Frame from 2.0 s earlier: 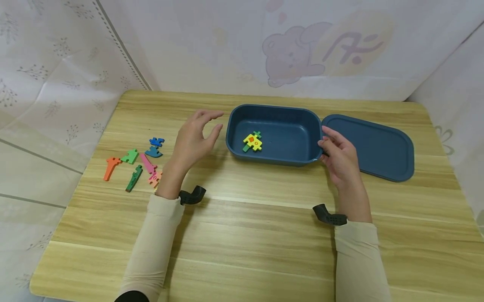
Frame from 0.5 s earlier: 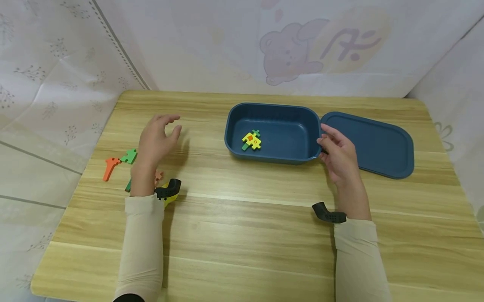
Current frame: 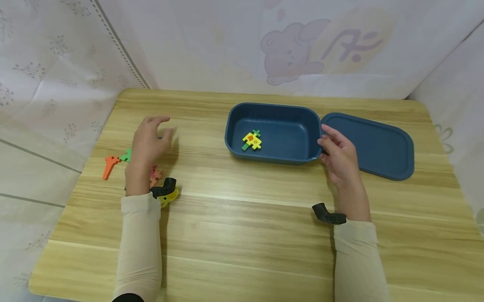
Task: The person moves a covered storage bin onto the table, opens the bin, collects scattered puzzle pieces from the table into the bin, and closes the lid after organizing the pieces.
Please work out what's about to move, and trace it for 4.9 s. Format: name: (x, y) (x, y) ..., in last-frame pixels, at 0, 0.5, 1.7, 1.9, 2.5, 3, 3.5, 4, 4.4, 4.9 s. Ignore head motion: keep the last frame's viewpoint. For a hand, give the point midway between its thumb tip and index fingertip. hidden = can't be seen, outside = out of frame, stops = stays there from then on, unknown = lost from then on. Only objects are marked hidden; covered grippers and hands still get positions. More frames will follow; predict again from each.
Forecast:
small bright blue puzzle piece: (155, 140) (155, 140) (155, 140) (155, 140) (155, 138) (154, 137) (155, 133) (157, 131) (164, 130) (170, 128)
left hand: (178, 124) (174, 128) (170, 135) (169, 137) (168, 137) (167, 136) (169, 131) (171, 129) (178, 128) (181, 127)

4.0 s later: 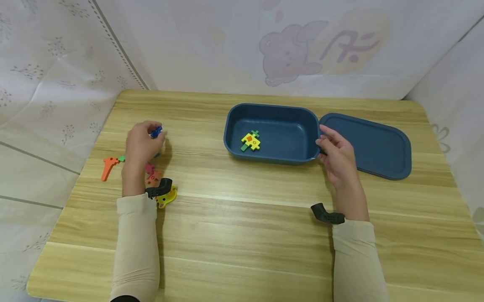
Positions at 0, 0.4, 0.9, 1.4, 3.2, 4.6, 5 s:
small bright blue puzzle piece: (156, 132) (163, 130) (169, 128) (173, 124) (199, 118) (220, 119) (226, 120)
left hand: (170, 130) (177, 129) (180, 128) (183, 123) (209, 117) (230, 119) (235, 121)

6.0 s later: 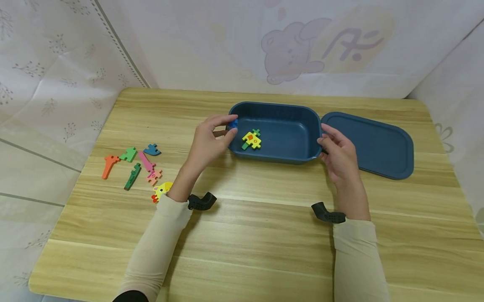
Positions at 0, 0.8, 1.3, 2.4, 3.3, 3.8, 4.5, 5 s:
small bright blue puzzle piece: (234, 123) (238, 140) (241, 150) stops
left hand: (246, 125) (252, 127) (251, 127) (224, 132) (188, 143) (170, 143) (168, 150) (165, 153)

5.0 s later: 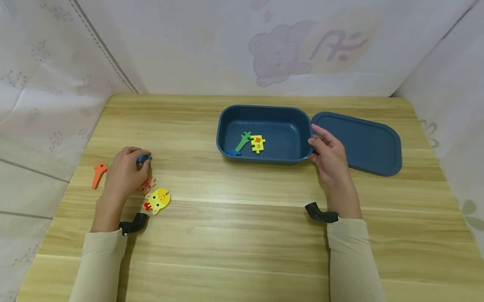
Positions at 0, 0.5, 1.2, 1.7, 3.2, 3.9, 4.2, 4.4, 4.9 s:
dark teal puzzle piece: (144, 159) (142, 158) (153, 144) (164, 136) (197, 123) (211, 121) (219, 124) (223, 125) (229, 128)
left hand: (156, 158) (154, 159) (166, 145) (176, 137) (209, 124) (223, 123) (230, 125) (234, 126) (241, 129)

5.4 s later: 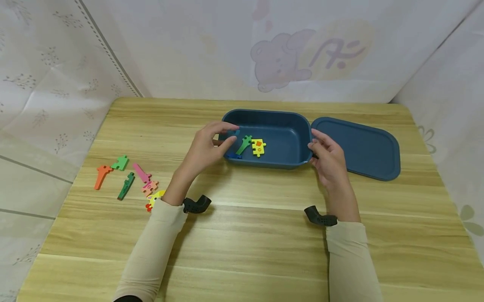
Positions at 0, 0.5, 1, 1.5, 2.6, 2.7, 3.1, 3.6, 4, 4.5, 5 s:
dark teal puzzle piece: (234, 133) (248, 153) stops
yellow giraffe head puzzle piece: (157, 198) (157, 198) (157, 198) (157, 198) (157, 198) (157, 198) (159, 204) (161, 205) (162, 203) (168, 196) (171, 184)
left hand: (245, 134) (245, 135) (243, 136) (224, 156) (181, 196) (180, 197) (179, 202) (178, 201) (178, 199) (182, 190) (183, 180)

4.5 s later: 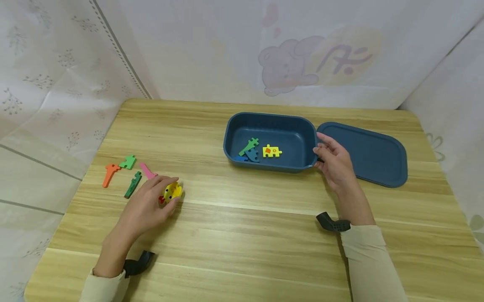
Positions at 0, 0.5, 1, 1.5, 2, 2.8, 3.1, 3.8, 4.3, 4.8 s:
yellow giraffe head puzzle piece: (172, 192) (176, 180) (182, 172) (189, 166) (198, 158) (208, 150) (213, 147) (220, 140) (228, 135) (239, 130)
left hand: (186, 190) (188, 180) (194, 172) (197, 166) (203, 156) (214, 147) (217, 144) (225, 137) (230, 131) (241, 128)

